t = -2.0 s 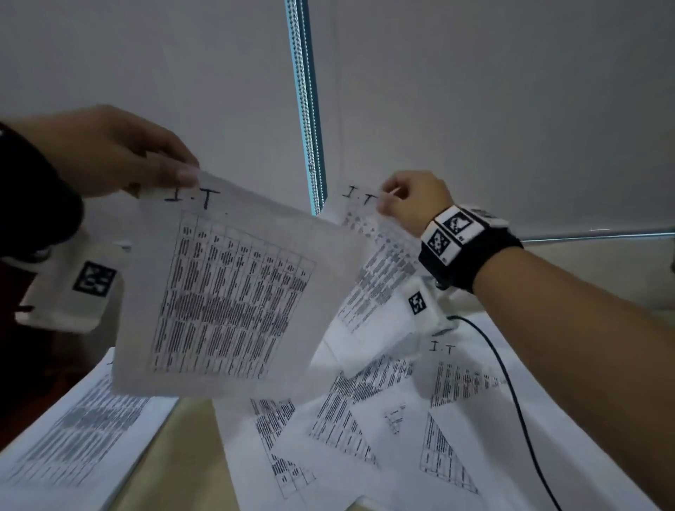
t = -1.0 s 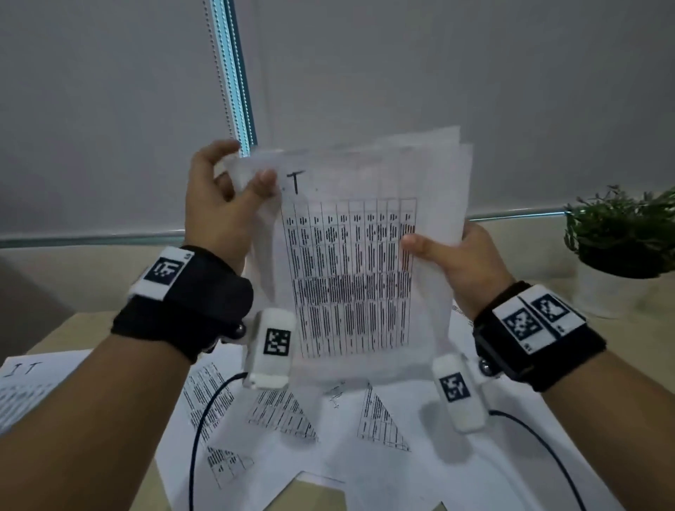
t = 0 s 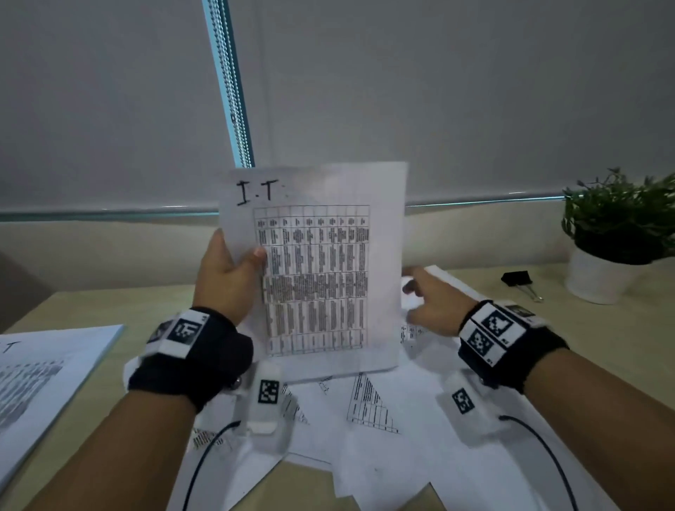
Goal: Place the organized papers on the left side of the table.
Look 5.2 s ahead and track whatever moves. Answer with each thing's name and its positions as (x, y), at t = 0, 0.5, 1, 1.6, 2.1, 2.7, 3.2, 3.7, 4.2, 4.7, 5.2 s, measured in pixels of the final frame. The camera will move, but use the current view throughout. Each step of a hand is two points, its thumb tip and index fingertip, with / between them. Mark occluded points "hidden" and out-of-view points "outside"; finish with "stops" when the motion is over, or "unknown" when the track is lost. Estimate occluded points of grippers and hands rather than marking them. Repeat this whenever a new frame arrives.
stack of printed I.T. papers: (314, 274) (220, 278) (219, 274) (236, 275) (232, 279) (217, 273) (219, 277) (224, 276) (259, 238) (249, 270) (117, 303)
printed I.T. sheet: (454, 432) (456, 418) (418, 253) (433, 388) (443, 393) (447, 392) (461, 388) (422, 381) (346, 244) (271, 267) (133, 300)
left hand: (258, 247)/(252, 224) (168, 248)/(155, 233) (168, 249)/(155, 235) (190, 246)/(172, 230) (188, 247)/(174, 232) (173, 238)/(151, 228) (163, 248)/(145, 247) (178, 245)/(158, 233) (264, 205)/(261, 187) (217, 268)/(205, 264) (80, 304)/(58, 320)
right hand: (403, 314)/(394, 270) (408, 373)/(398, 341) (449, 235)/(447, 229) (421, 358)/(458, 340) (480, 380)/(461, 313) (408, 345)/(379, 330) (444, 354)/(435, 279) (385, 322)/(382, 303) (323, 168)/(321, 155) (352, 207)/(367, 179) (415, 332)/(428, 315)

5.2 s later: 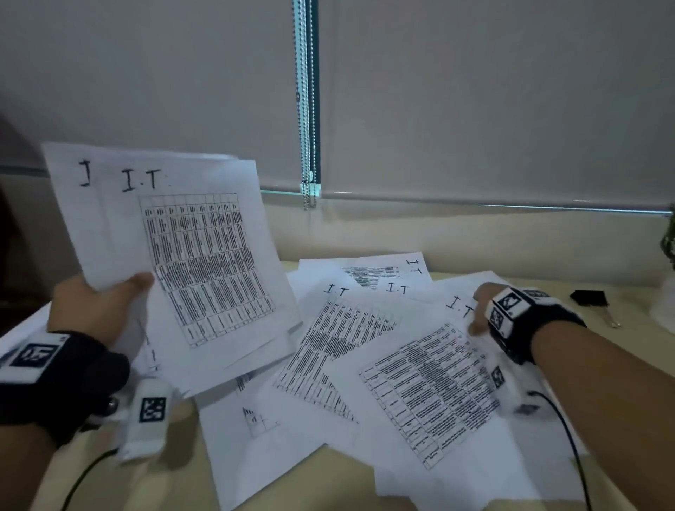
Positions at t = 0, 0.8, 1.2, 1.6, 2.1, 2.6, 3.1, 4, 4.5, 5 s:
stack of printed I.T. papers: (185, 269) (181, 278) (177, 261) (249, 203) (357, 269) (279, 289) (262, 293) (385, 258) (408, 271) (411, 273)
printed I.T. sheet: (206, 269) (201, 283) (199, 263) (259, 220) hidden hidden hidden hidden hidden hidden
printed I.T. sheet: (430, 392) (363, 384) (360, 301) (375, 200) (415, 274) (296, 284) (272, 289) hidden hidden hidden
printed I.T. sheet: hidden hidden (454, 376) (454, 376) (454, 376) (454, 376) (436, 344) (440, 208) hidden hidden
left hand: (155, 265)/(134, 277) (135, 277)/(121, 276) (134, 262)/(121, 259) (214, 208)/(204, 212) (341, 259)/(330, 263) (232, 276)/(219, 263) (212, 281)/(196, 278) (337, 252)/(330, 249) (357, 253)/(324, 226) (343, 250)/(340, 221)
right hand: (467, 339)/(482, 323) (362, 312)/(359, 289) (361, 222)/(357, 220) (349, 85)/(333, 76) (399, 149)/(382, 147) (434, 288)/(437, 270) (436, 285)/(411, 271) (455, 143)/(527, 68) (471, 262)/(497, 232) (471, 267)/(487, 250)

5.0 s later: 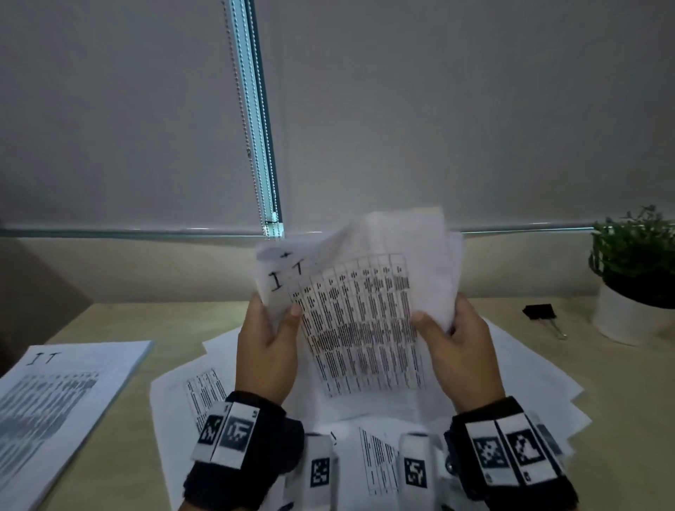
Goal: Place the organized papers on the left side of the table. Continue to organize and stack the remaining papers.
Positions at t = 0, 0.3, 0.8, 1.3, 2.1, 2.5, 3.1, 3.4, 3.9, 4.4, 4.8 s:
stack of printed I.T. papers: (359, 321) (356, 337) (349, 321) (335, 282) (359, 353) (360, 329) (370, 334) (327, 343) (230, 364) (80, 397) (80, 397)
left hand: (296, 304)/(290, 279) (298, 301)/(287, 288) (292, 292)/(280, 271) (280, 319)/(277, 303) (271, 338)/(255, 315) (306, 295)/(300, 274) (315, 329)/(306, 305) unknown
right hand: (414, 309)/(422, 296) (416, 327)/(421, 307) (414, 316)/(413, 288) (411, 359)/(407, 347) (437, 355)/(451, 310) (408, 317)/(402, 304) (430, 359)/(426, 328) unknown

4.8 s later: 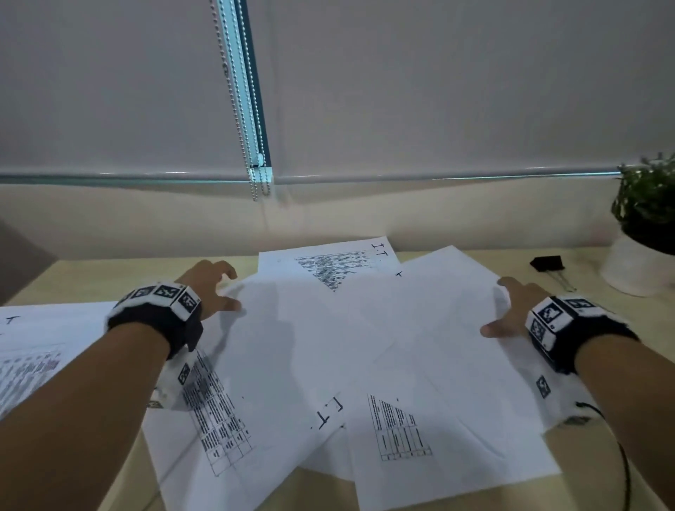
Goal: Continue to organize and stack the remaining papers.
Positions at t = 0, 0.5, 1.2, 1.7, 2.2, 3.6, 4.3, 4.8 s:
bundle of printed I.T. papers: (454, 332) (413, 339) (421, 275) (369, 303) (372, 216) (376, 278) (255, 249) (221, 274)
printed I.T. sheet: hidden hidden hidden hidden (523, 316) hidden (473, 325) (456, 334)
left hand: (240, 307)/(231, 279) (225, 325)/(213, 272) (241, 287)/(236, 260) (335, 267)/(311, 232) (346, 224)/(350, 224) (347, 246)/(338, 234) (202, 233)/(191, 222) (167, 255)/(154, 243)
right hand: (475, 337)/(501, 282) (439, 314)/(443, 281) (478, 258)/(473, 242) (406, 269)/(406, 241) (338, 334)/(329, 270) (433, 263)/(438, 239) (453, 301)/(450, 277) (410, 281)/(381, 264)

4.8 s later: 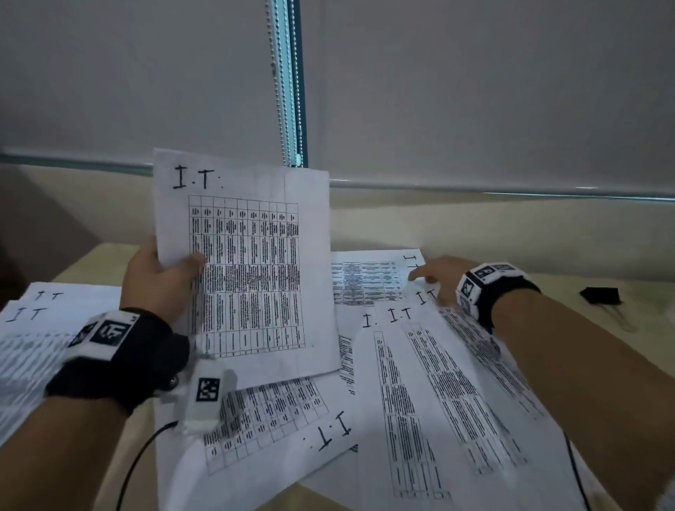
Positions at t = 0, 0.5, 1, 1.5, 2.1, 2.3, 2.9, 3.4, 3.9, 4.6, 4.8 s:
bundle of printed I.T. papers: (248, 274) (257, 272) (304, 256) (282, 272) (274, 274) (273, 273) (297, 258) (323, 242) (194, 273) (121, 272) (124, 275)
printed I.T. sheet: (490, 363) (474, 390) (481, 392) (501, 417) (495, 412) (494, 430) (386, 312) (364, 272) (194, 280) hidden hidden
printed I.T. sheet: (264, 427) (264, 427) (264, 427) (264, 427) (264, 427) (264, 427) (264, 427) (264, 427) (264, 427) (255, 368) (264, 372)
left hand: (199, 250)/(188, 237) (207, 251)/(198, 240) (250, 224)/(242, 215) (228, 243)/(219, 236) (219, 249)/(210, 241) (219, 251)/(211, 243) (279, 232)/(270, 228) (314, 253)/(301, 252) (158, 279)/(141, 282) (67, 294)/(53, 289) (73, 298)/(59, 294)
right hand: (443, 299)/(412, 277) (423, 303)/(432, 297) (434, 266)/(439, 270) (431, 323)/(423, 315) (434, 306)/(418, 304) (431, 319)/(412, 320) (386, 180)/(375, 163) (369, 115)/(340, 84) (402, 329)/(388, 289) (275, 455)/(278, 464) (275, 488)/(283, 478)

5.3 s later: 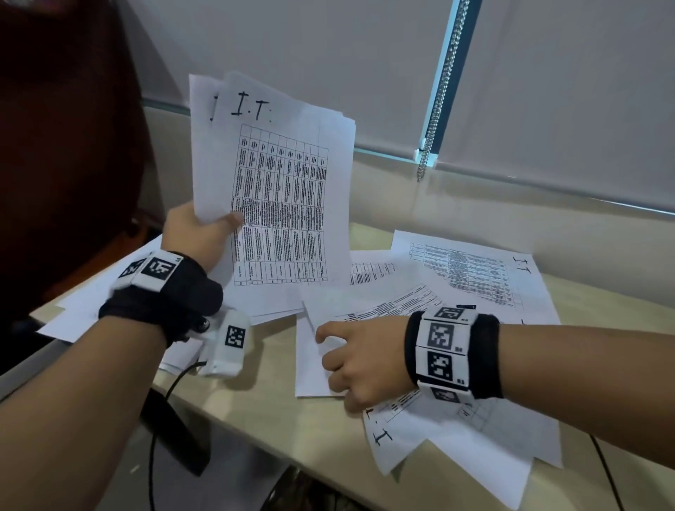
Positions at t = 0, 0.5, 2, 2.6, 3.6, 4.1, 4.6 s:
bundle of printed I.T. papers: (276, 200) (286, 199) (275, 173) (413, 164) (453, 250) (516, 242) (534, 200)
printed I.T. sheet: (385, 327) (378, 330) (440, 293) (568, 164) (669, 269) (557, 253) hidden
left hand: (244, 210)/(232, 201) (250, 209)/(240, 203) (250, 182)/(234, 176) (404, 176)/(399, 181) (416, 220)/(413, 209) (508, 211)/(490, 213) (468, 177)/(451, 171)
right hand: (381, 369)/(375, 386) (362, 380)/(353, 397) (403, 241)/(401, 259) (651, 23)/outside (671, 163)/(667, 154) (553, 130)/(559, 103) (604, 198)/(622, 176)

